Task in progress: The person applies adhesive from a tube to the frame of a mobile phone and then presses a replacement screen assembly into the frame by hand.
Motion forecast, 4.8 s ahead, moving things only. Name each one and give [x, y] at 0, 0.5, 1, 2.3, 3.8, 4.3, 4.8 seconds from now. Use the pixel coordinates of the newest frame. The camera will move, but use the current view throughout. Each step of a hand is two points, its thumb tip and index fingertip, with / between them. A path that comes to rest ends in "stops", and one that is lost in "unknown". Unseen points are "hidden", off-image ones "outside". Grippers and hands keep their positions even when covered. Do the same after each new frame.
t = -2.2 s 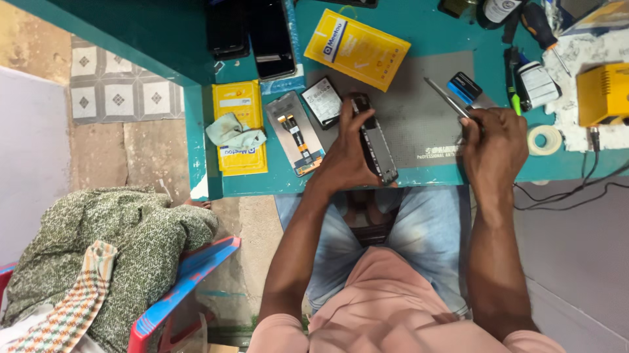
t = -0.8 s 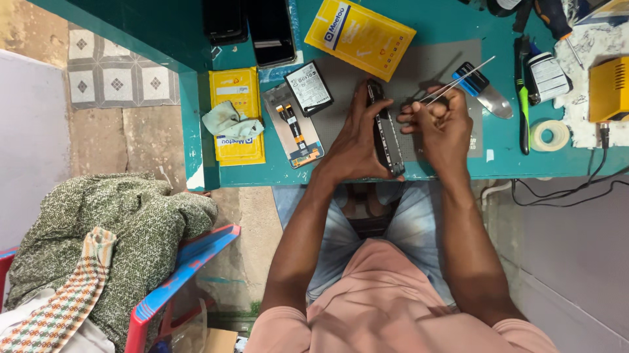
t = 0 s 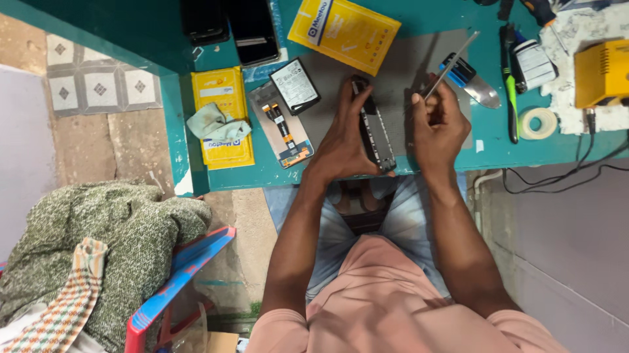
phone frame: [374, 126] [378, 127] [375, 125] [362, 138] [351, 140] stops
metal tweezers: [450, 66] [462, 46] [470, 44] stops
adhesive tube with blue nozzle: [534, 65] [534, 65] [533, 60] [541, 58] [396, 177] [404, 173] [401, 177]
small blue tube cap: [519, 37] [519, 37] [518, 38] hidden [395, 169] [402, 155] [374, 164]
left hand: [390, 178]/[367, 86] [391, 179]/[368, 89] [393, 176]/[371, 96] [377, 178]/[371, 151] [384, 183]/[385, 170] [392, 190]/[395, 177] [401, 193]/[402, 189]
right hand: [416, 94]/[432, 73] [466, 79]/[477, 61] [518, 82]/[548, 53] [542, 96]/[549, 82] [403, 186]/[411, 164] [410, 174]/[416, 168] [410, 179]/[401, 178]

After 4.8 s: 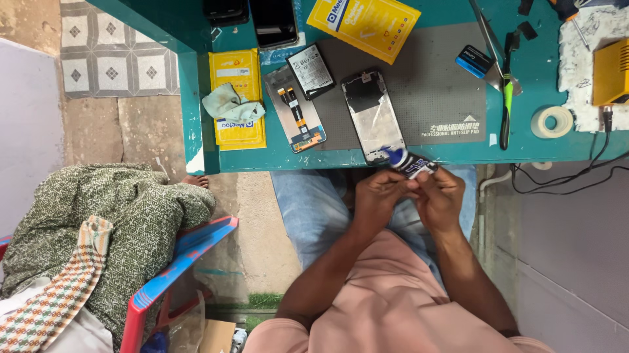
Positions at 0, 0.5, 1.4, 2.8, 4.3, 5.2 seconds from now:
adhesive tube with blue nozzle: [413, 165] [407, 177] [399, 187] [511, 100] [428, 99] [410, 108]
small blue tube cap: [386, 151] hidden hidden [426, 112] [438, 58] [438, 58]
left hand: [412, 181]/[413, 178] [379, 184]/[385, 168] [376, 185]/[364, 196] [427, 122]/[423, 110] [385, 144]/[368, 60] [388, 179]/[367, 80]
right hand: [422, 168]/[412, 166] [415, 179]/[411, 177] [405, 194]/[401, 178] [507, 100]/[516, 86] [428, 105]/[433, 96] [406, 104]/[414, 95]

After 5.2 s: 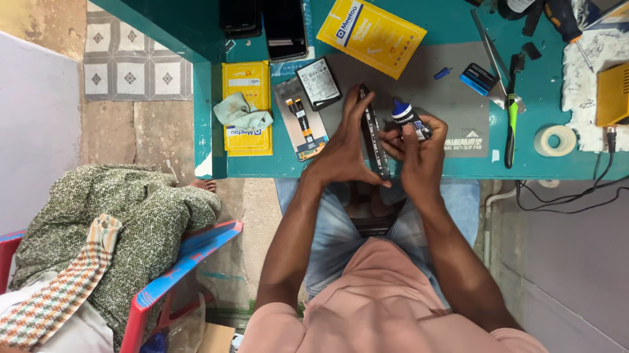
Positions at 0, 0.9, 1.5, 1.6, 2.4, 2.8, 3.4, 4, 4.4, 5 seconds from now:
phone frame: [374, 135] [391, 119] [376, 126] [372, 128] [360, 134] stops
adhesive tube with blue nozzle: [410, 121] [406, 97] [395, 100] [394, 101] [391, 106] [391, 108] [391, 109] [393, 112] [395, 117] [398, 128]
right hand: [406, 116]/[414, 108] [397, 90]/[408, 72] [390, 97]/[399, 80] [389, 98]/[396, 81] [387, 102]/[394, 86] [387, 104]/[394, 89] [383, 102]/[390, 86] [387, 108]/[394, 92] [389, 113]/[397, 98] [395, 127]/[401, 113]

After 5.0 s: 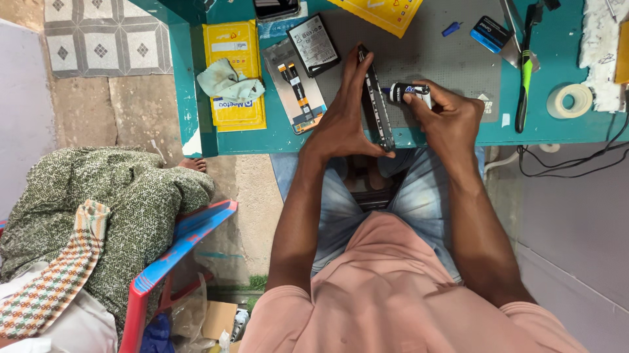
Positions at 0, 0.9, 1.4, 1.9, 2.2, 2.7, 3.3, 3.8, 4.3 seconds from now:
adhesive tube with blue nozzle: [409, 93] [412, 96] [409, 96] [410, 98] [411, 100] [412, 105] [415, 109] stops
right hand: [405, 92]/[412, 75] [410, 98]/[417, 82] [408, 98]/[415, 82] [409, 101]/[416, 85] [408, 102]/[417, 86] [411, 106]/[419, 91] [412, 111]/[419, 96] stops

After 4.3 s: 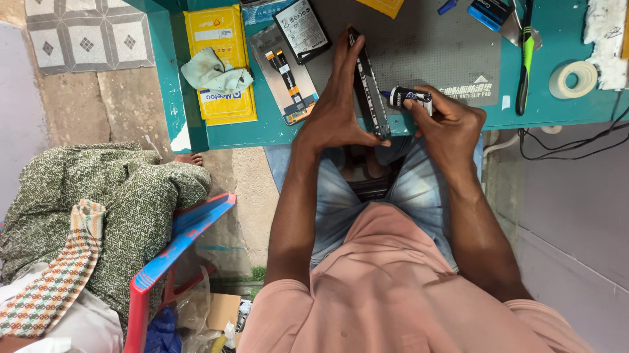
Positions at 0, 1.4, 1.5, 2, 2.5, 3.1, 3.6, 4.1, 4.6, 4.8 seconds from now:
adhesive tube with blue nozzle: [410, 98] [412, 108] [412, 109] [414, 113] [416, 117] [415, 119] [413, 116] [414, 118] [416, 121] [417, 123]
right hand: [407, 101]/[416, 84] [411, 110]/[419, 94] [411, 111]/[419, 95] [412, 115]/[419, 100] [414, 118]/[422, 102] [413, 121]/[422, 105] [411, 117]/[418, 102] [412, 120]/[420, 104] [413, 122]/[422, 107] [415, 125]/[424, 109]

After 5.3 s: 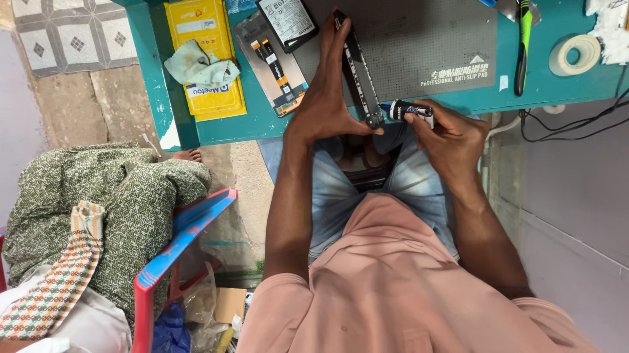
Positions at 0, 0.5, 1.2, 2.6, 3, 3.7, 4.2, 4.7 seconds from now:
phone frame: [359, 70] [359, 69] [359, 69] [358, 68] [359, 69] [358, 68] [358, 68] [333, 64]
adhesive tube with blue nozzle: [411, 111] [412, 111] [413, 116] [416, 122] [415, 123] [415, 124] [433, 118] [424, 132]
left hand: [380, 140]/[344, 27] [381, 140]/[345, 26] [380, 138]/[344, 26] [379, 135]/[342, 22] [378, 135]/[343, 21] [378, 136]/[343, 21] [378, 134]/[342, 21] [380, 115]/[293, 47]
right hand: [408, 113]/[417, 96] [411, 114]/[419, 96] [412, 119]/[420, 101] [414, 124]/[422, 106] [413, 125]/[422, 108] [414, 127]/[423, 108] [433, 120]/[438, 106] [434, 122]/[420, 108]

